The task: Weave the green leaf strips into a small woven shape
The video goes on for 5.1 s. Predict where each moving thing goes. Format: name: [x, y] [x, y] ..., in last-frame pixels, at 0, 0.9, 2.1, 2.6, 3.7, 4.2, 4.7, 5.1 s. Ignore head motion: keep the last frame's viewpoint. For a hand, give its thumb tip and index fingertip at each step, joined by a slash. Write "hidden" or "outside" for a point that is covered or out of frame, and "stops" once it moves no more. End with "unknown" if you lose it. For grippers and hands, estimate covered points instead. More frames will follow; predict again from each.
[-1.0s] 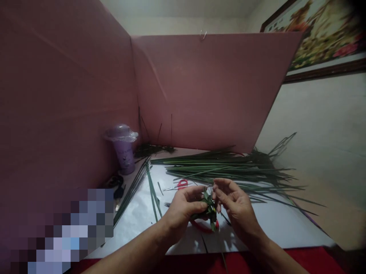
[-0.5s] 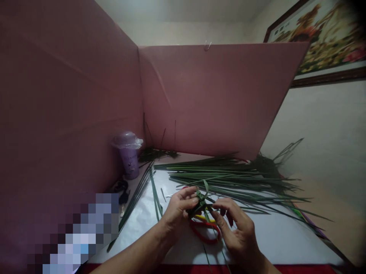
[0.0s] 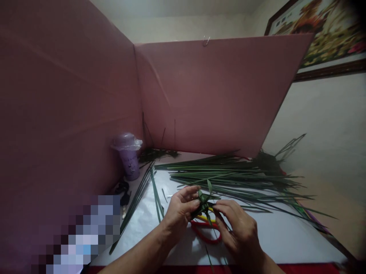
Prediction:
woven green leaf shape: [204, 202] [210, 202] [206, 201] [215, 194] [207, 202] [210, 205] [212, 212] [215, 219]
left hand: [202, 202]/[199, 188] [205, 207]/[205, 192] [202, 204]/[201, 193] [207, 208]/[212, 200] [201, 197]/[202, 208] [202, 196]/[205, 205] [204, 211]/[209, 200] [211, 218]/[215, 208]
right hand: [219, 215]/[213, 210] [226, 208]/[215, 209] [218, 213]/[216, 201] [218, 203]/[217, 197] [213, 207]/[213, 220] [213, 209]/[211, 205] [214, 216]/[212, 218] [214, 221]/[216, 233]

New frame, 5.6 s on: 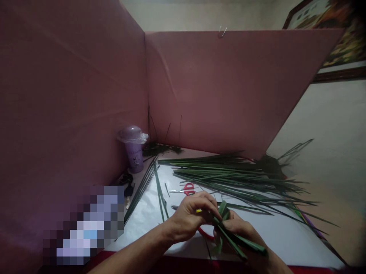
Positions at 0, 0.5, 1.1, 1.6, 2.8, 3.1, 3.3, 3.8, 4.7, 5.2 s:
woven green leaf shape: [223, 221] [220, 209] [211, 206] [213, 208] [213, 207] [212, 209] [212, 210] [211, 210] [211, 216] [210, 216]
left hand: [220, 219]/[224, 220] [208, 195]/[211, 197] [210, 216]/[209, 195] [212, 218]/[211, 196] [210, 197]/[208, 201] [212, 200]/[206, 206] [212, 201]/[207, 207] [209, 202]/[205, 209] [213, 207]/[209, 207] [210, 208]/[208, 208]
right hand: [222, 224]/[220, 231] [222, 208]/[222, 218] [216, 206]/[213, 210] [221, 202]/[216, 205] [219, 204]/[218, 205] [215, 208]/[216, 214] [214, 209]/[215, 213] [214, 209]/[212, 207] [212, 210]/[213, 209] [212, 209]/[213, 211]

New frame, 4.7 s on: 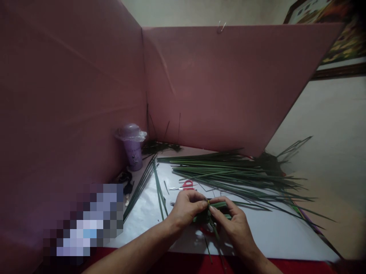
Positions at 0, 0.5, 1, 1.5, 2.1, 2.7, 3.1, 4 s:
left hand: [212, 203]/[207, 204] [208, 204]/[206, 204] [206, 207]/[204, 204] [209, 206]/[204, 205] [213, 206]/[206, 205] [209, 203]/[204, 203] stops
right hand: [210, 206]/[211, 205] [210, 205]/[211, 207] [209, 207]/[211, 206] [209, 207]/[214, 203] [211, 205]/[217, 202] [213, 201]/[214, 202] [212, 203]/[213, 201] [209, 206]/[215, 212]

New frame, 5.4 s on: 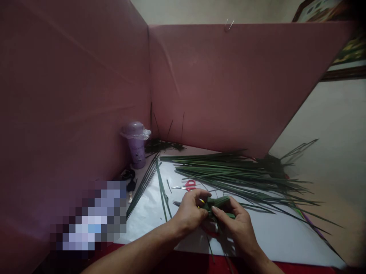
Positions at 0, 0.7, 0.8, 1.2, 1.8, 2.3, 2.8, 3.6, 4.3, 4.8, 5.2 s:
woven green leaf shape: [210, 208] [210, 207] [210, 207] [208, 207] [209, 209] [209, 209] [212, 212] [207, 207] [206, 205] [204, 202] [203, 201]
bundle of long green leaves: [237, 179] [237, 179] [237, 179] [237, 179] [237, 179] [237, 179] [237, 179] [238, 185] [234, 184] [231, 186] [230, 190]
left hand: [209, 216]/[212, 196] [212, 213]/[211, 198] [214, 206]/[211, 198] [209, 193]/[211, 201] [213, 200]/[206, 203] [213, 201]/[206, 205] [215, 204]/[209, 207] [206, 198]/[202, 202] [206, 194]/[202, 198] [203, 192]/[199, 195] [203, 190]/[199, 195]
right hand: [214, 206]/[215, 205] [214, 206]/[214, 204] [214, 206]/[213, 204] [213, 205]/[213, 202] [211, 206]/[210, 205] [211, 204]/[210, 204] [226, 188]/[222, 192] [220, 185]/[215, 182] [221, 186]/[216, 183] [221, 189]/[214, 182] [220, 193]/[211, 186]

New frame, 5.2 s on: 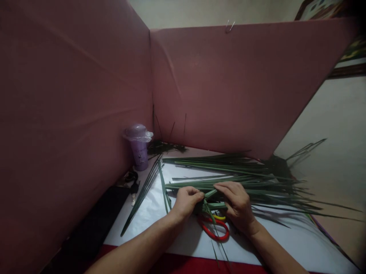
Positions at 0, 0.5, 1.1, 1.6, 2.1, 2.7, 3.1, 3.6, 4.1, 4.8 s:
woven green leaf shape: [206, 204] [208, 205] [207, 206] hidden hidden [214, 224] [214, 219] [215, 218] [215, 217] [216, 222]
pair of thin green leaf strips: [165, 190] [165, 190] [165, 190] [162, 190] [170, 174] [198, 195] [200, 194] [198, 193] [199, 191] [198, 195]
right hand: [224, 196]/[214, 188] [212, 176]/[207, 179] [178, 172]/[176, 173] [162, 203]/[162, 200] [170, 179]/[169, 180] [224, 206]/[213, 201] [224, 210]/[214, 202] [224, 211]/[216, 206] [223, 209]/[218, 210] [220, 212]/[212, 211]

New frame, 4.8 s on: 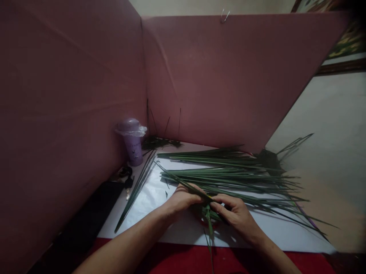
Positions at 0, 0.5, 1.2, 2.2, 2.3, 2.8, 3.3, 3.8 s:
pair of thin green leaf strips: [192, 188] [192, 186] [190, 189] [192, 187] [192, 187] [193, 182] stops
right hand: [212, 203]/[205, 202] [213, 203]/[205, 198] [212, 205]/[210, 213] [213, 199]/[216, 213] [213, 199]/[215, 211] [213, 200]/[215, 208] stops

